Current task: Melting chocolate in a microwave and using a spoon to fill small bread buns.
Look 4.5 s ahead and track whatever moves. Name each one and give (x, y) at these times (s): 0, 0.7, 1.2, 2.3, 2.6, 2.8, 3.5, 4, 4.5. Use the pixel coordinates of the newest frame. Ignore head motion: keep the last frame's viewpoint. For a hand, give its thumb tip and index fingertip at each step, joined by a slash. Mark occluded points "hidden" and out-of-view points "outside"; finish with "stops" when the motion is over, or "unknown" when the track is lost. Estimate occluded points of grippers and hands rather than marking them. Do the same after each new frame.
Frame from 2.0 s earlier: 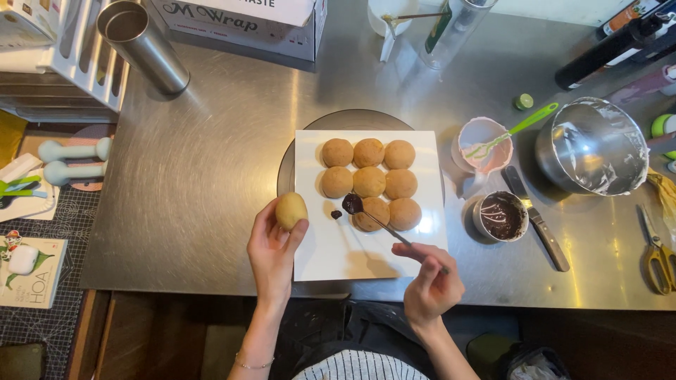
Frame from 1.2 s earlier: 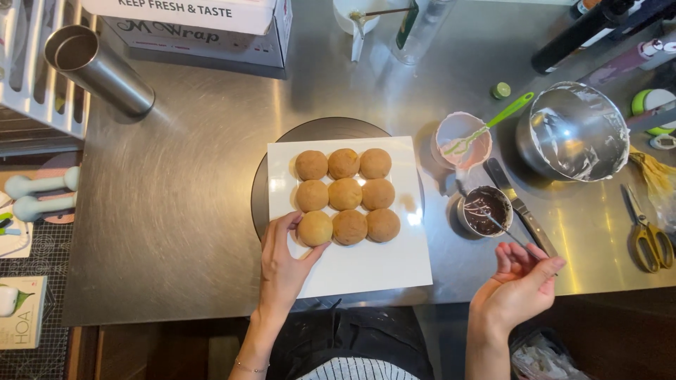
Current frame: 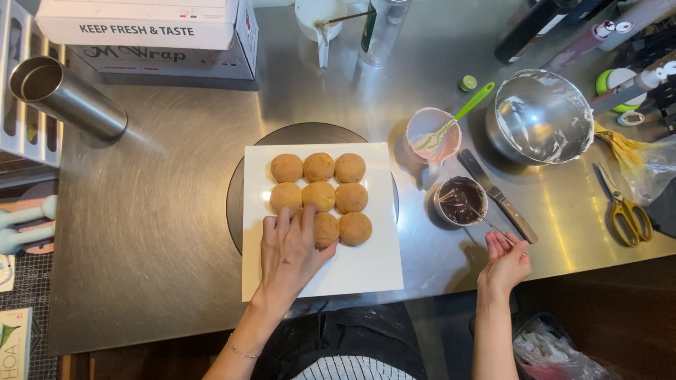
long metal spoon: (484, 220) (367, 238) (333, 246) (391, 224) (428, 217) (469, 228) (468, 217) (480, 220) (417, 237)
small golden bread bun: (324, 229) (222, 229) (243, 230) (289, 237) (316, 231) (319, 228) (316, 226) stops
small golden bread bun: (355, 228) (355, 228) (355, 228) (355, 228) (355, 228) (355, 228) (355, 228) (355, 237) (344, 278)
left hand: (336, 244)/(316, 211) (221, 233)/(223, 213) (241, 231)/(240, 213) (308, 248)/(275, 211) (328, 245)/(315, 213) (328, 247)/(320, 214) (365, 251)/(340, 215) (359, 252)/(343, 220) (352, 298)/(347, 261)
right hand: (526, 241)/(509, 235) (424, 276)/(412, 262) (359, 284)/(362, 270) (459, 245)/(437, 239) (496, 246)/(469, 238) (523, 251)/(496, 241) (481, 223)/(473, 222) (523, 246)/(506, 241) (484, 272)/(466, 262)

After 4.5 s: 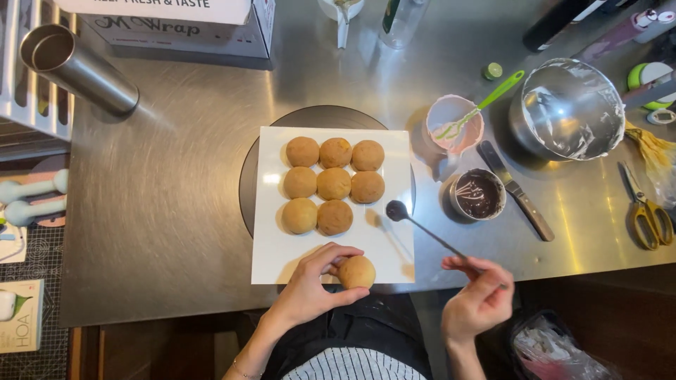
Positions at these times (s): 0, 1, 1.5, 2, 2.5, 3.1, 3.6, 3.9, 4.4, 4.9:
long metal spoon: (431, 233) (379, 234) (385, 232) (408, 223) (489, 220) (495, 225) stops
small golden bread bun: (356, 272) (354, 272) (354, 274) (277, 242) (258, 230) (232, 233) (362, 228) (362, 217) (357, 217) (358, 225)
left hand: (364, 293)/(359, 255) (362, 292)/(361, 255) (364, 294)/(364, 256) (302, 259)/(266, 223) (285, 244)/(250, 210) (257, 238)/(213, 212) (376, 244)/(352, 200) (371, 235)/(350, 200) (309, 240)/(271, 210) (350, 209)/(329, 180)
right hand: (500, 272)/(481, 261) (406, 277)/(408, 262) (412, 274)/(414, 259) (474, 241)/(453, 238) (523, 230)/(507, 226) (349, 246)/(358, 225) (416, 217)/(409, 212) (384, 233)/(390, 214) (360, 235)/(370, 202) (453, 248)/(451, 242)

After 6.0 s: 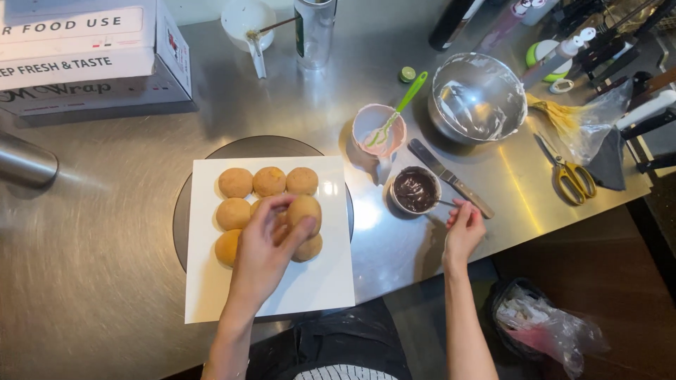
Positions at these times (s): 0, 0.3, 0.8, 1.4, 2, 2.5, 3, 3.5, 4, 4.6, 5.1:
long metal spoon: (444, 203) (429, 208) (439, 219) (346, 225) (324, 227) (357, 210) (444, 207) (433, 205) (433, 206) (447, 200) (309, 187)
small golden bread bun: (304, 214) (344, 294) (351, 283) (260, 270) (218, 254) (245, 217) (312, 205) (312, 207) (310, 200) stops
small golden bread bun: (302, 180) (302, 180) (302, 180) (302, 180) (302, 180) (302, 180) (302, 180) (302, 180) (306, 172) (306, 160) (176, 203)
left hand: (316, 226)/(300, 203) (343, 294)/(346, 282) (350, 281)/(357, 273) (231, 277)/(257, 243) (197, 268)/(213, 239) (256, 236)/(227, 202) (319, 217)/(294, 186) (319, 208)/(294, 184) (321, 182)/(294, 161) (318, 168)/(298, 148) (135, 202)/(183, 182)
right hand: (465, 204)/(456, 203) (439, 209)/(434, 206) (477, 226)/(459, 224) (398, 251)/(389, 241) (355, 256)/(354, 249) (419, 217)/(402, 217) (493, 232)/(473, 228) (456, 223)/(450, 218) (456, 210)/(443, 210) (481, 226)/(470, 221) (349, 204)/(345, 200)

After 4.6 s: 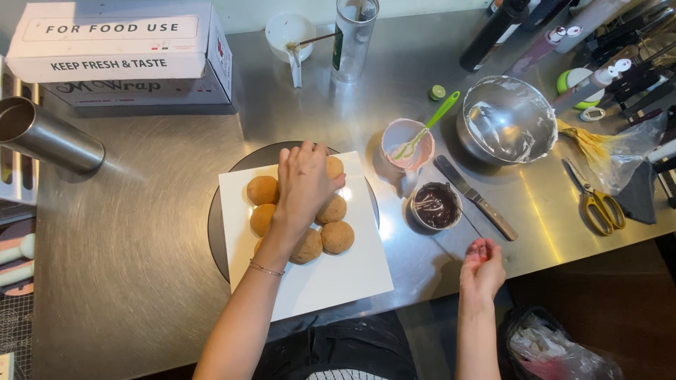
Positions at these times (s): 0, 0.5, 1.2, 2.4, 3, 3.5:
long metal spoon: (465, 218) (336, 196) (332, 193) (452, 239) stops
small golden bread bun: (332, 169) (208, 202) (209, 234) (309, 178) (319, 182) (317, 179)
left hand: (342, 178)/(325, 158) (173, 199)/(217, 182) (178, 238)/(213, 221) (261, 185)/(247, 166) (250, 256)/(228, 233) (244, 257)/(228, 232)
right hand: (498, 247)/(487, 241) (373, 215)/(368, 211) (361, 208)/(358, 207) (466, 242)/(461, 254) (319, 190)/(321, 167) (347, 201)/(351, 184)

